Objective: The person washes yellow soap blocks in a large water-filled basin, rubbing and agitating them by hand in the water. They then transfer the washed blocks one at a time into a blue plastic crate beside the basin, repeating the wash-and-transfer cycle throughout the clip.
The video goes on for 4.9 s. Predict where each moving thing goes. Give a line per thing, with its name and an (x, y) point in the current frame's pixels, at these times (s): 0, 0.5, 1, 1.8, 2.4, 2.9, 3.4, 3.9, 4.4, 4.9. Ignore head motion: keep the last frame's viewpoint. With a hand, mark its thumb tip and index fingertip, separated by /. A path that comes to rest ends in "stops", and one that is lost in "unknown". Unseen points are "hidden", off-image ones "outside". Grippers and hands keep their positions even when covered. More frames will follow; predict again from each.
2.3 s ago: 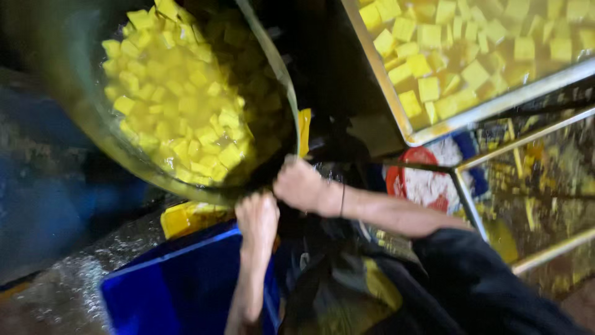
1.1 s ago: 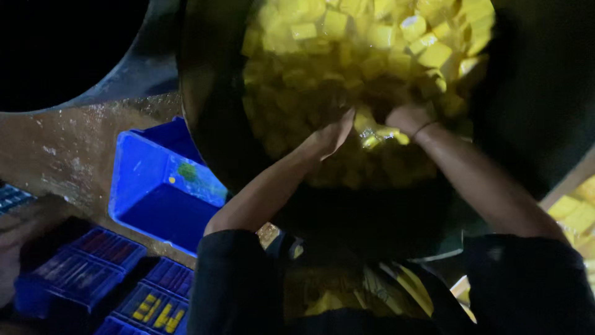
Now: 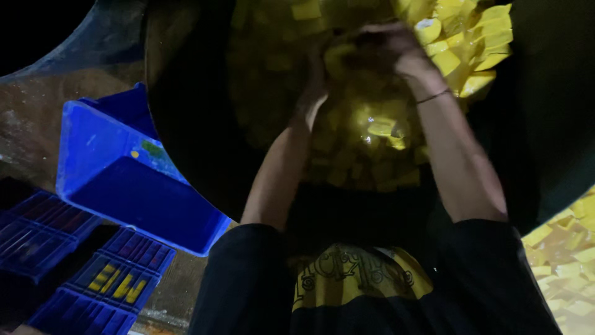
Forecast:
stack of yellow blocks: (340, 58) (309, 34) (258, 25) (190, 180) (234, 163) (229, 172) stops
left hand: (334, 33)/(345, 29) (292, 9)/outside (202, 12)/outside (191, 162)/(195, 137) (211, 159)/(237, 146) (202, 149)/(199, 151) (348, 109)/(365, 94) (323, 87)/(332, 67) (324, 38)/(325, 10) (328, 26)/(342, 21)
right hand: (353, 41)/(347, 30) (354, 59)/(360, 46) (298, 66)/(315, 53) (173, 219)/(162, 191) (224, 176)/(230, 160) (212, 212)/(210, 188) (341, 115)/(345, 97) (348, 64)/(340, 59) (336, 25)/(334, 12) (346, 33)/(346, 27)

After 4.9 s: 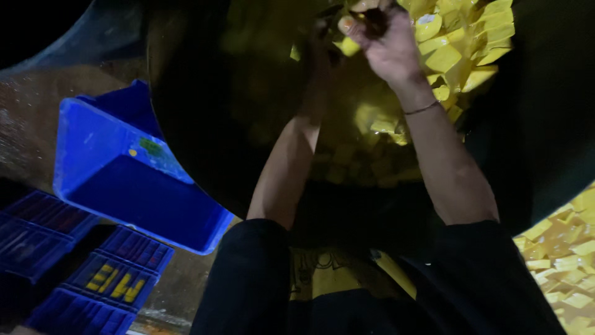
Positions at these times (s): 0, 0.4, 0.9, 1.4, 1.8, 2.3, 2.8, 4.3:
stack of yellow blocks: (335, 37) (277, 17) (217, 34) (147, 184) (180, 203) (208, 193) (215, 193) (215, 193)
left hand: (336, 4)/outside outside (181, 12)/outside (162, 144)/(162, 110) (211, 162)/(215, 138) (215, 199)/(236, 184) (234, 177)/(229, 176) (347, 62)/(347, 35)
right hand: (356, 10)/(355, 3) (345, 40)/(344, 36) (298, 25)/(301, 16) (214, 176)/(200, 155) (192, 213)/(161, 174) (213, 193)/(222, 174) (215, 187)/(212, 170) outside

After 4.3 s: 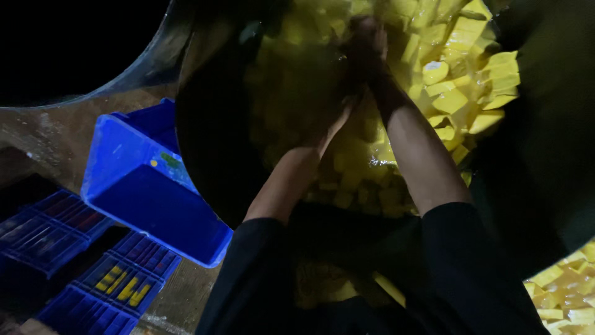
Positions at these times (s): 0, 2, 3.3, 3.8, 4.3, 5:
stack of yellow blocks: hidden (295, 68) (288, 54) (239, 153) (240, 185) (235, 187)
left hand: (363, 93)/(364, 67) (266, 53)/(284, 38) (240, 31)/(269, 14) (214, 158)/(214, 134) (215, 182)/(238, 161) (222, 161)/(220, 167)
right hand: (317, 29)/(346, 15) outside (330, 100)/(329, 82) (234, 227)/(221, 203) (213, 209)/(211, 192) (216, 199)/(213, 180)

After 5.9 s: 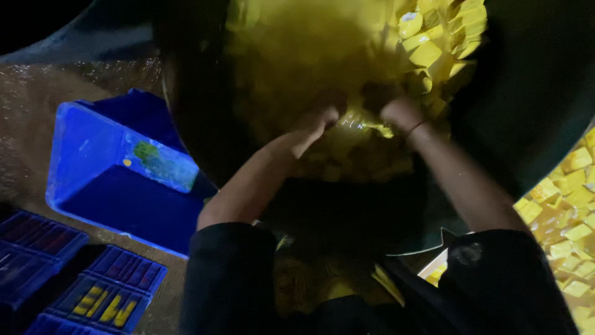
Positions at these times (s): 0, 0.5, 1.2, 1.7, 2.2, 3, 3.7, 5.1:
stack of yellow blocks: hidden hidden (347, 36) (311, 19) (263, 74) (174, 175) (184, 195) (200, 202)
left hand: (345, 100)/(349, 77) (363, 66)/(360, 44) (363, 30)/(350, 18) outside unknown
right hand: (345, 91)/(348, 86) outside (349, 28)/(343, 20) (375, 103)/(365, 85) (285, 45)/(296, 29) (198, 196)/(178, 170) (178, 199)/(182, 193) (349, 119)/(347, 107)

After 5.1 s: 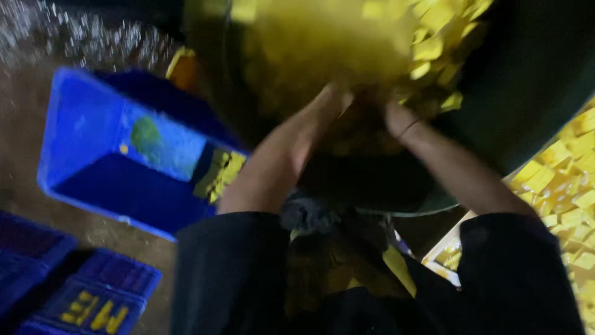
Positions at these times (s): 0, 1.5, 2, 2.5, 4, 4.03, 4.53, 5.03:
stack of yellow blocks: hidden (346, 3) outside hidden (206, 135) (210, 133) (205, 145) (205, 145)
left hand: (367, 81)/(377, 60) outside outside unknown
right hand: (360, 91)/(358, 78) outside unknown

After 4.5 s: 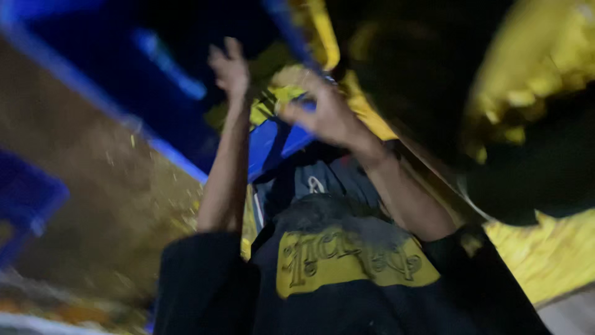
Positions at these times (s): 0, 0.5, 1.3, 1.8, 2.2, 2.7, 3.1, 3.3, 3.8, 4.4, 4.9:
stack of yellow blocks: hidden hidden hidden hidden outside outside outside outside outside (322, 60) (202, 76)
left hand: (232, 23)/(219, 35) (479, 81)/(495, 62) (461, 64)/(462, 44) (473, 21)/(462, 3) outside outside unknown
right hand: (282, 105)/(279, 74) (450, 81)/(465, 68) outside unknown

